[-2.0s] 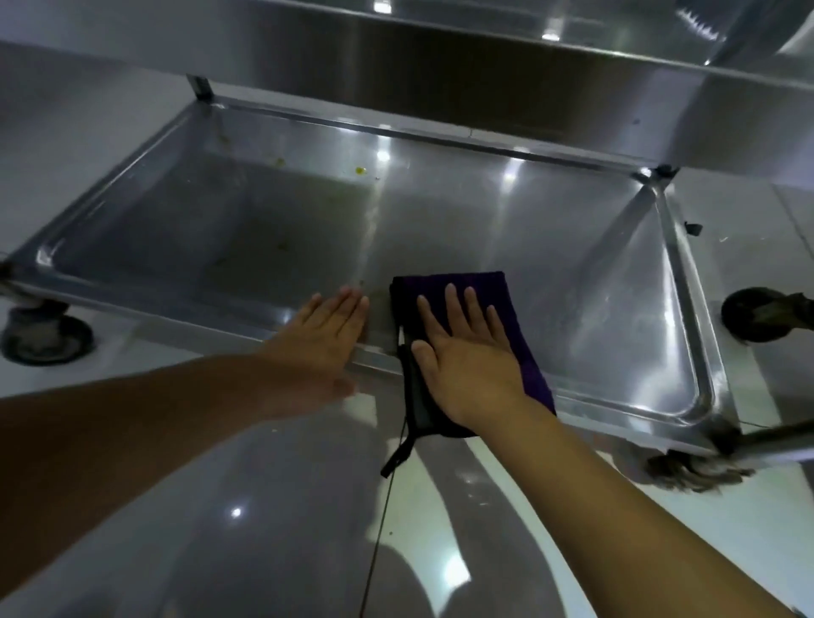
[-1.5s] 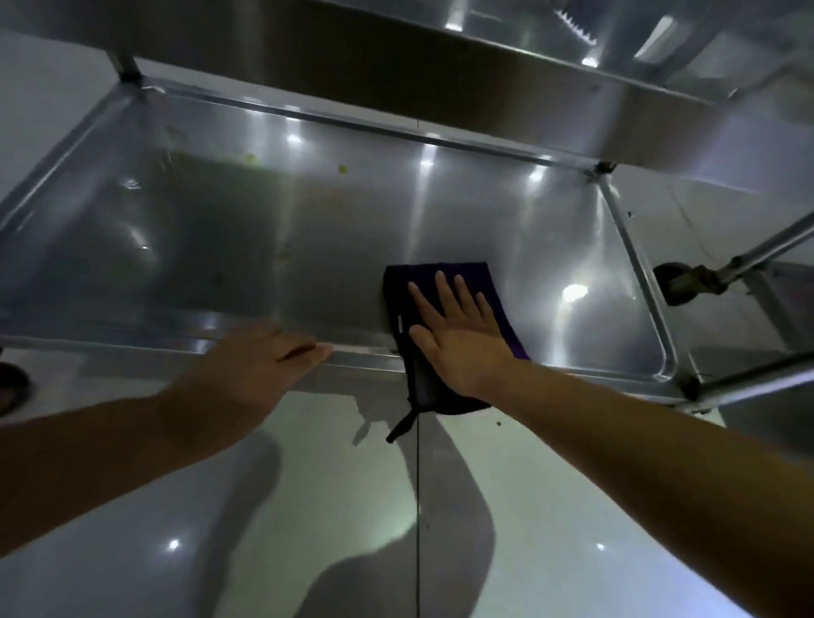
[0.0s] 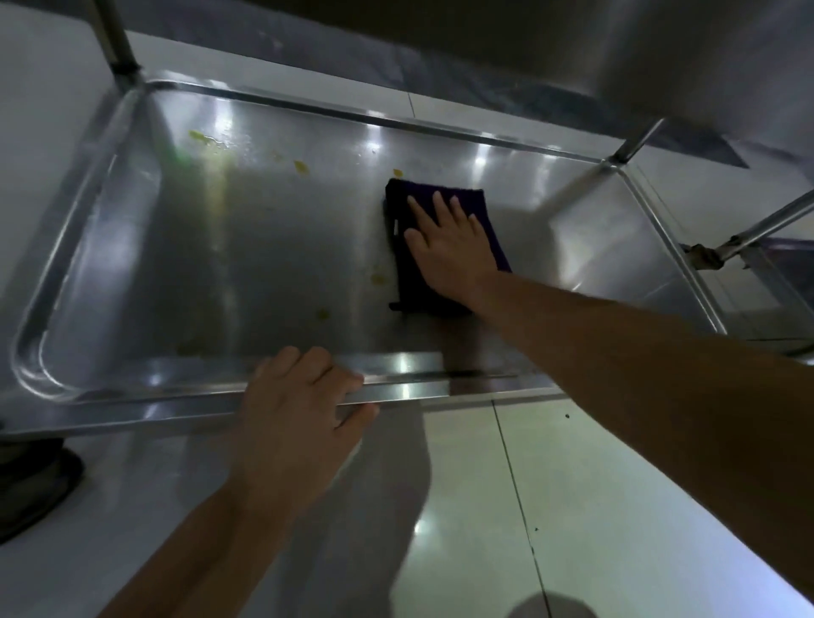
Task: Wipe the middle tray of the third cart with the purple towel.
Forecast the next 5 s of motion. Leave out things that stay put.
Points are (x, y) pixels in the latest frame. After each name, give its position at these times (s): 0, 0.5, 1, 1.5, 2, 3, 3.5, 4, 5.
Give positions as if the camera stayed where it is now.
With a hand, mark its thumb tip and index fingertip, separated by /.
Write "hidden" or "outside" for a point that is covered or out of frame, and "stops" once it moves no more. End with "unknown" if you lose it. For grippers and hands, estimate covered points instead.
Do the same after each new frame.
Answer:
purple towel: (441, 246) (425, 303) (391, 350) (358, 211) (341, 378) (255, 318) (222, 342) (182, 199) (108, 295)
left hand: (370, 403)/(351, 391) (341, 411)/(339, 395) (258, 411)/(268, 393) (236, 414)/(273, 385) (142, 423)/(162, 403) (135, 414)/(127, 397) (82, 419)/(81, 408) (79, 417)/(78, 403) outside
right hand: (411, 229)/(414, 195) (381, 303)/(384, 246) (350, 350)/(337, 295) (306, 205)/(317, 166) (298, 421)/(267, 362) (192, 337)/(168, 277) (162, 356)/(124, 306) (115, 191)/(105, 151) (25, 304)/outside

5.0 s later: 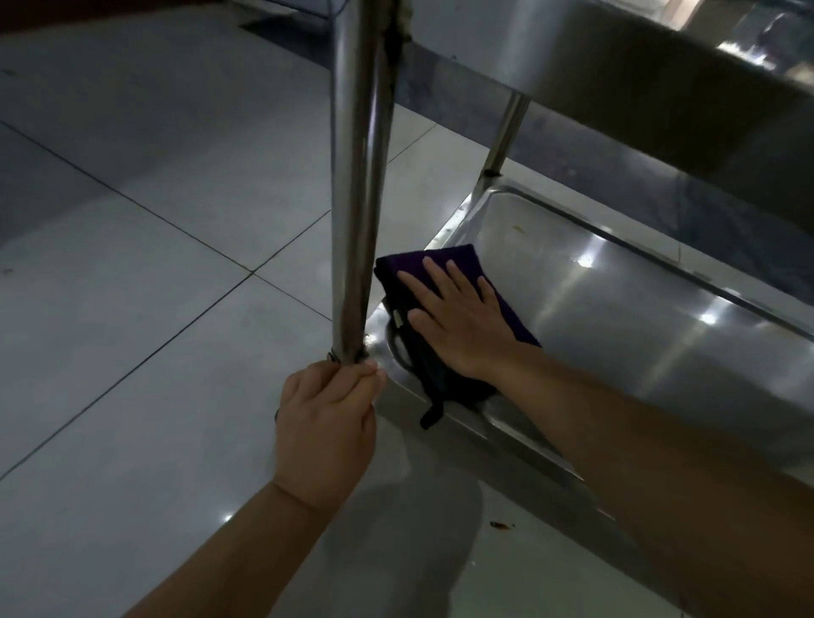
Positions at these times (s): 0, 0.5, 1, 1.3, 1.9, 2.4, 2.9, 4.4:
purple towel: (450, 322) (465, 284) (453, 394) (536, 442) outside outside outside outside
left hand: (364, 390)/(379, 373) (348, 404)/(375, 375) (348, 393)/(360, 339) (393, 434)/(400, 377) (696, 605)/(738, 534) outside (807, 565)/(805, 489) (796, 577)/(753, 508)
right hand: (413, 307)/(403, 269) (433, 261)/(445, 230) (397, 406)/(406, 337) (492, 468)/(489, 397) outside/(779, 586) outside (800, 576)/(794, 510) outside

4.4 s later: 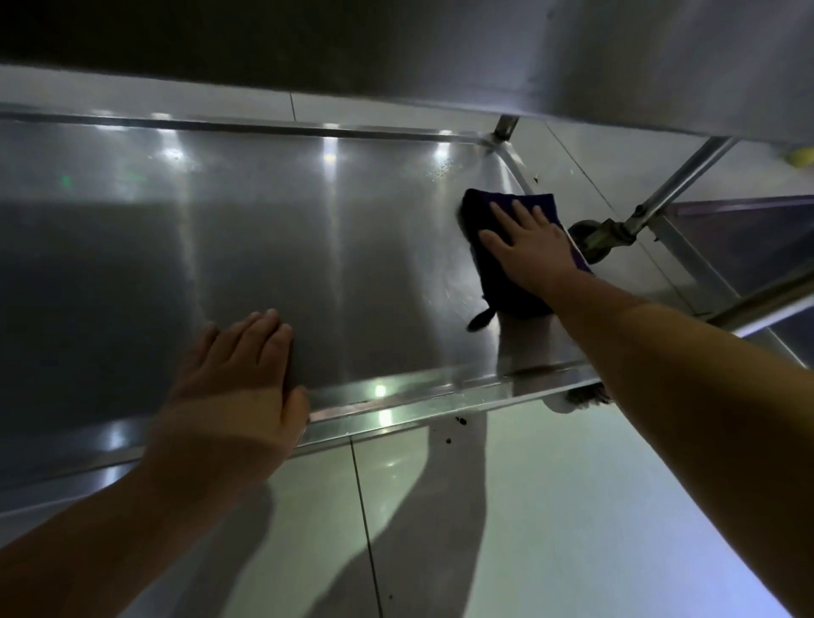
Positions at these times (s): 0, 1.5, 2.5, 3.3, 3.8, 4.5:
purple towel: (521, 251) outside outside (262, 441) outside outside
left hand: (296, 386)/(276, 339) outside outside outside outside outside
right hand: (484, 237)/(491, 206) outside outside (208, 484)/(223, 412) outside outside

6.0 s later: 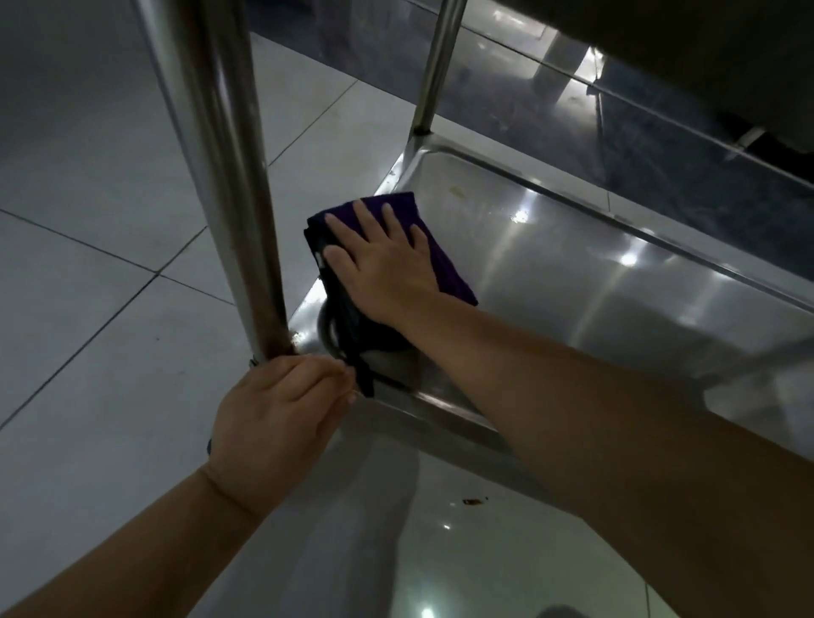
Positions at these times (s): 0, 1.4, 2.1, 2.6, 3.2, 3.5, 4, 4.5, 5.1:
purple towel: (382, 271) outside (747, 451) (799, 507) outside (782, 546) (470, 419) (378, 508) hidden
left hand: (349, 379)/(348, 371) (731, 537)/(659, 484) (652, 547)/(653, 497) (655, 551)/(658, 518) (647, 542)/(645, 517) (667, 553)/(642, 502) (376, 570)/(389, 529) outside unknown
right hand: (331, 245)/(332, 209) outside (713, 408)/(721, 374) (750, 477)/(752, 428) outside outside/(754, 526) (451, 475)/(433, 393) (398, 537)/(354, 484) unknown

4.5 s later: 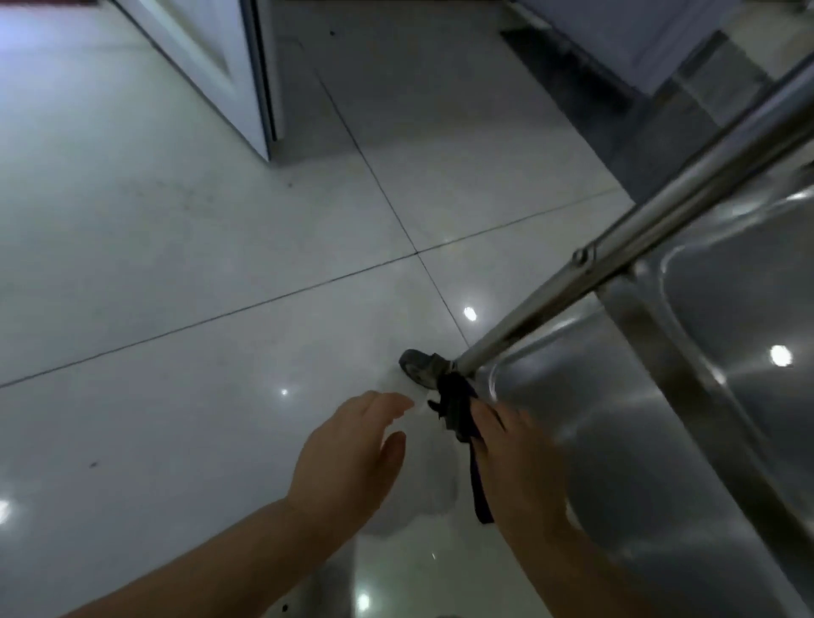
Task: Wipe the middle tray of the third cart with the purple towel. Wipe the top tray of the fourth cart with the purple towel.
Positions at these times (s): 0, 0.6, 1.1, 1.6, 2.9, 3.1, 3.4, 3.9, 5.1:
purple towel: (471, 433) hidden hidden hidden outside outside outside outside outside

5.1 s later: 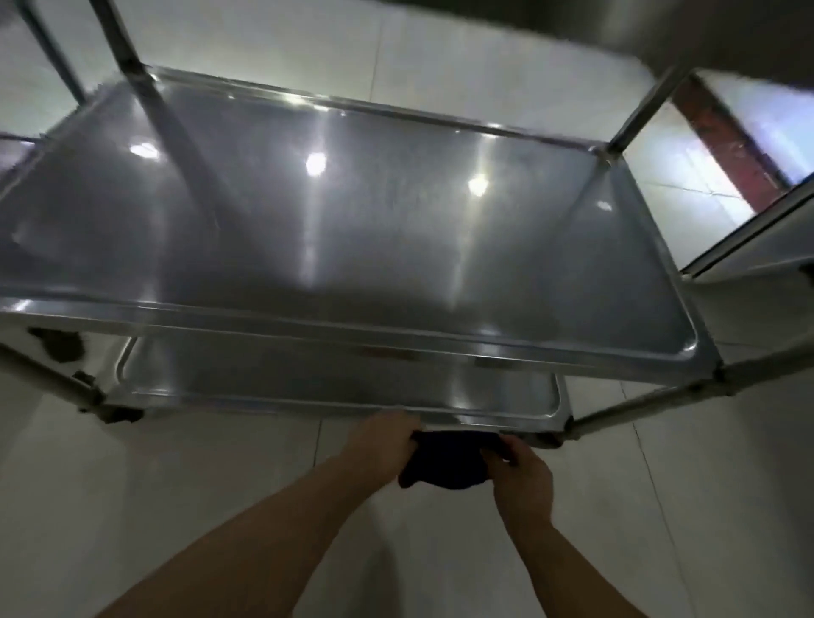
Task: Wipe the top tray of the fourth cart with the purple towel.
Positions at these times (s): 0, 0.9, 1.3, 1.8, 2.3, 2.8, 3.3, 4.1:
purple towel: (453, 459) (448, 407) (534, 414) (441, 414) (532, 396) (437, 365) (523, 347) (439, 384)
left hand: (414, 433)/(415, 434) (398, 404)/(388, 389) (389, 426)/(382, 391) (403, 417)/(398, 378) (405, 413)/(399, 376) (411, 433)/(396, 381) (410, 418)/(396, 382) (402, 421)/(396, 381)
right hand: (487, 450)/(486, 441) (431, 402)/(433, 377) (523, 412)/(528, 394) (429, 418)/(428, 410) (515, 379)/(530, 358) (410, 366)/(420, 332) (494, 336)/(515, 314) (411, 381)/(418, 350)

